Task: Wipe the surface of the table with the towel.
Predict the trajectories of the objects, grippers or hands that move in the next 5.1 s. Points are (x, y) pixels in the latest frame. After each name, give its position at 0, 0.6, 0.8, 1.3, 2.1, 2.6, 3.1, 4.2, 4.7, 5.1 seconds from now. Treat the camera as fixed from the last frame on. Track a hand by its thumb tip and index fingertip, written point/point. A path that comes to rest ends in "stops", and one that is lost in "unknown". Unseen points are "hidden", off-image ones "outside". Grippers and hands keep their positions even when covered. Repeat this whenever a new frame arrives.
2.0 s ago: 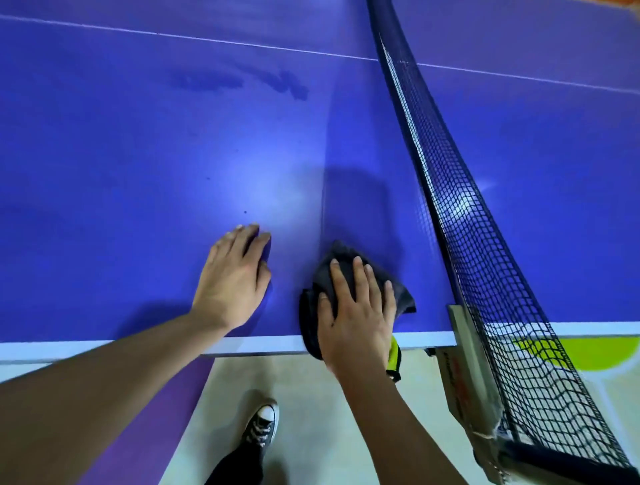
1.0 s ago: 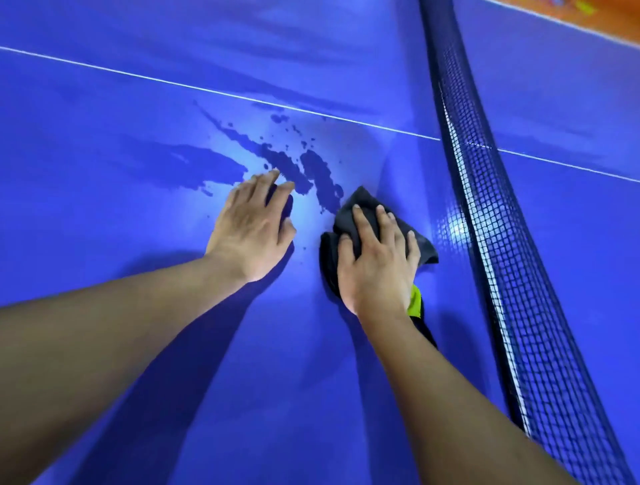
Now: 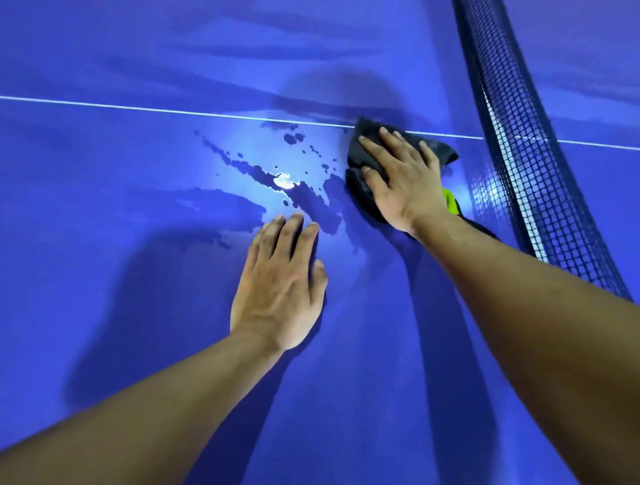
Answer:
dark grey and yellow towel: (398, 176) (352, 461) outside outside (288, 470) (297, 190) (275, 151) outside outside (126, 453)
left hand: (315, 260)/(307, 226) (228, 460)/(236, 410) outside outside (201, 393)/(199, 341) (177, 299)/(176, 257) (174, 301)/(178, 258) outside outside outside
right hand: (369, 167)/(369, 138) (312, 477)/(302, 414) outside outside (238, 473)/(248, 402) (263, 182)/(271, 151) (244, 152)/(240, 121) outside outside (75, 450)/(79, 389)

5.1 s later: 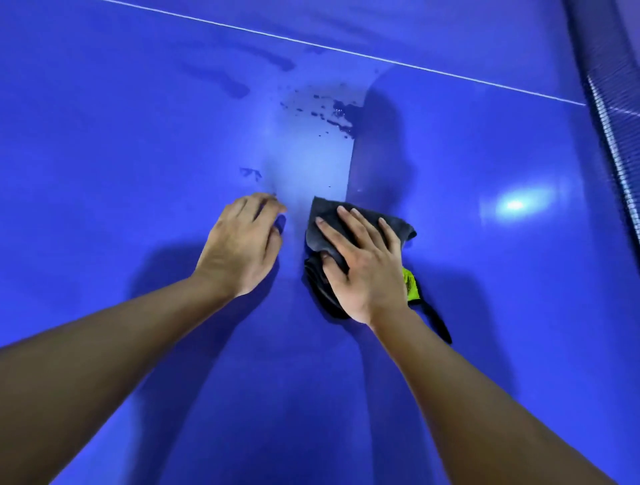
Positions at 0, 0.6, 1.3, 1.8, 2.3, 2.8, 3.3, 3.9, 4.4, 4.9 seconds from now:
dark grey and yellow towel: (358, 260) (385, 86) (330, 160) (292, 414) (332, 332) (377, 150) (388, 97) (578, 142) (485, 107) (366, 99)
left hand: (266, 231)/(275, 214) (252, 150)/(254, 131) (243, 156)/(246, 140) (215, 303)/(221, 274) (234, 260)/(240, 235) (314, 173)/(318, 151) (384, 191)/(385, 166) (431, 209)/(421, 185) (393, 219)/(385, 192) (393, 242)/(385, 214)
right hand: (329, 252)/(325, 220) (364, 74)/(368, 56) (303, 157)/(297, 131) (252, 419)/(250, 368) (301, 324)/(306, 282) (357, 134)/(366, 118) (371, 81)/(367, 69) (565, 121)/(571, 111) (462, 95)/(474, 78) (350, 93)/(350, 72)

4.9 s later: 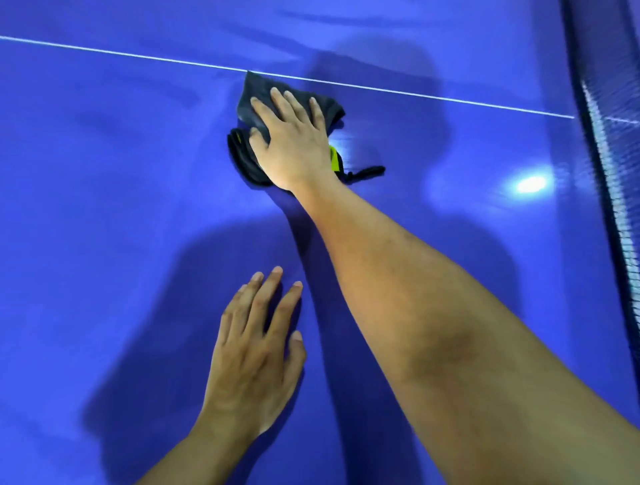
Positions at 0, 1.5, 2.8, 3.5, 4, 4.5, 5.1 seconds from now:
dark grey and yellow towel: (284, 133) (269, 267) (227, 347) (622, 439) (272, 412) outside outside
left hand: (292, 331)/(290, 289) (233, 436)/(234, 382) outside outside outside outside outside
right hand: (258, 130)/(261, 101) (236, 273)/(230, 233) (192, 369)/(194, 319) (599, 422)/(620, 383) (231, 425)/(250, 367) outside/(384, 440) outside

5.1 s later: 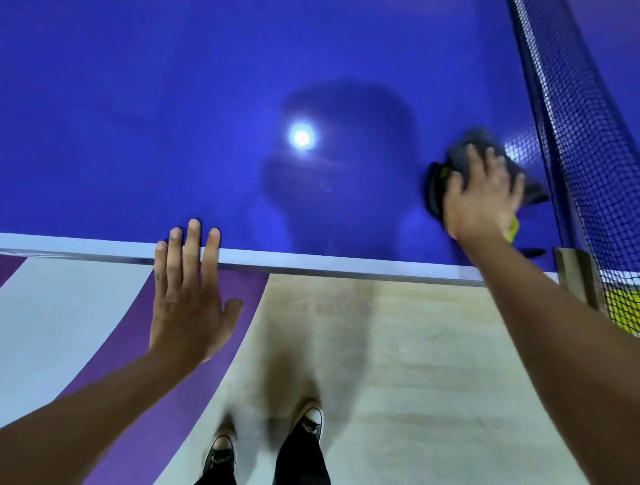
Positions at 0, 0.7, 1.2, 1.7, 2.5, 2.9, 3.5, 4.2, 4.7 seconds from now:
dark grey and yellow towel: (481, 191) (290, 201) (511, 239) (347, 224) (143, 142) (182, 31) outside outside (87, 94)
left hand: (232, 300)/(209, 233) (195, 314)/(185, 252) (200, 313)/(184, 251) (80, 277)/(76, 231) outside/(2, 159) (46, 35)/(58, 20) outside (63, 2)/outside outside
right hand: (458, 176)/(478, 150) (264, 203)/(271, 167) (494, 227)/(512, 202) (319, 210)/(346, 182) (107, 131)/(135, 102) (151, 15)/outside outside outside (56, 98)/(70, 65)

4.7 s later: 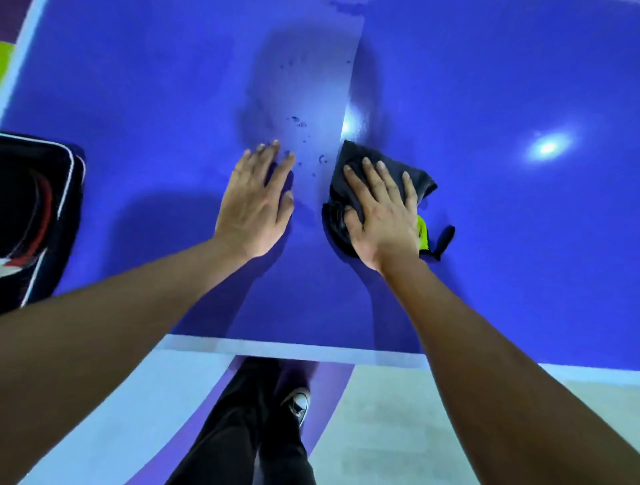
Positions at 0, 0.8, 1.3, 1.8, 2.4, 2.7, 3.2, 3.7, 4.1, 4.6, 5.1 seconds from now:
dark grey and yellow towel: (377, 202) (321, 263) (352, 76) outside (314, 17) (287, 111) (230, 313) (216, 224) (254, 56) outside outside
left hand: (285, 193)/(284, 159) (246, 254)/(250, 219) (273, 81)/(279, 51) (273, 80)/(276, 52) (263, 74)/(267, 63) (216, 132)/(228, 120) (149, 332)/(150, 286) (142, 249)/(146, 222) (164, 122)/(162, 92) (122, 29)/(119, 4) (114, 17)/(116, 6)
right hand: (352, 208)/(353, 169) (292, 265)/(296, 223) (330, 72)/(337, 44) outside (290, 15)/outside (258, 113)/(258, 84) (198, 323)/(193, 278) (187, 224)/(185, 184) (228, 53)/(235, 26) outside outside

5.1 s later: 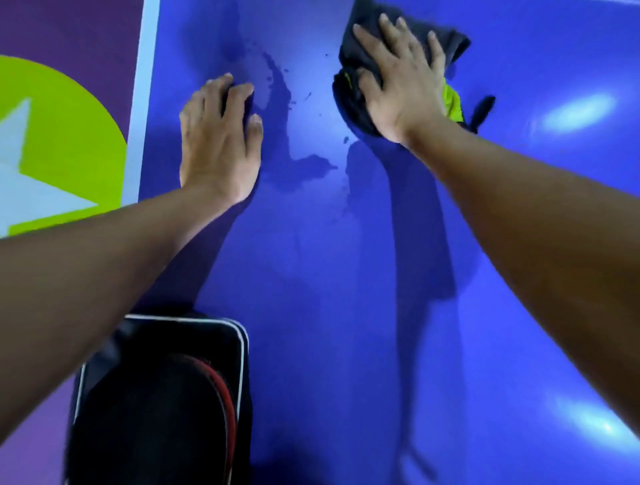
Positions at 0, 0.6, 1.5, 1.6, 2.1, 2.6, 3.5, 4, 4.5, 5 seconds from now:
dark grey and yellow towel: (400, 70) (340, 406) (298, 250) (254, 234) (281, 180) (155, 116) (203, 10) outside (356, 31) (635, 48)
left hand: (251, 115)/(242, 91) (133, 233)/(141, 207) (75, 265)/(92, 234) (92, 292)/(108, 266) (100, 263)/(120, 236) (134, 213)/(150, 201) (199, 161)/(201, 116) (205, 156)/(201, 111) (273, 142)/(260, 106) (450, 192)/(434, 156)
right hand: (365, 70)/(361, 28) (300, 406)/(312, 355) (261, 251)/(266, 204) (219, 245)/(207, 200) (254, 190)/(246, 145) (113, 132)/(95, 99) (170, 8)/outside outside (329, 20)/outside (616, 34)/(635, 2)

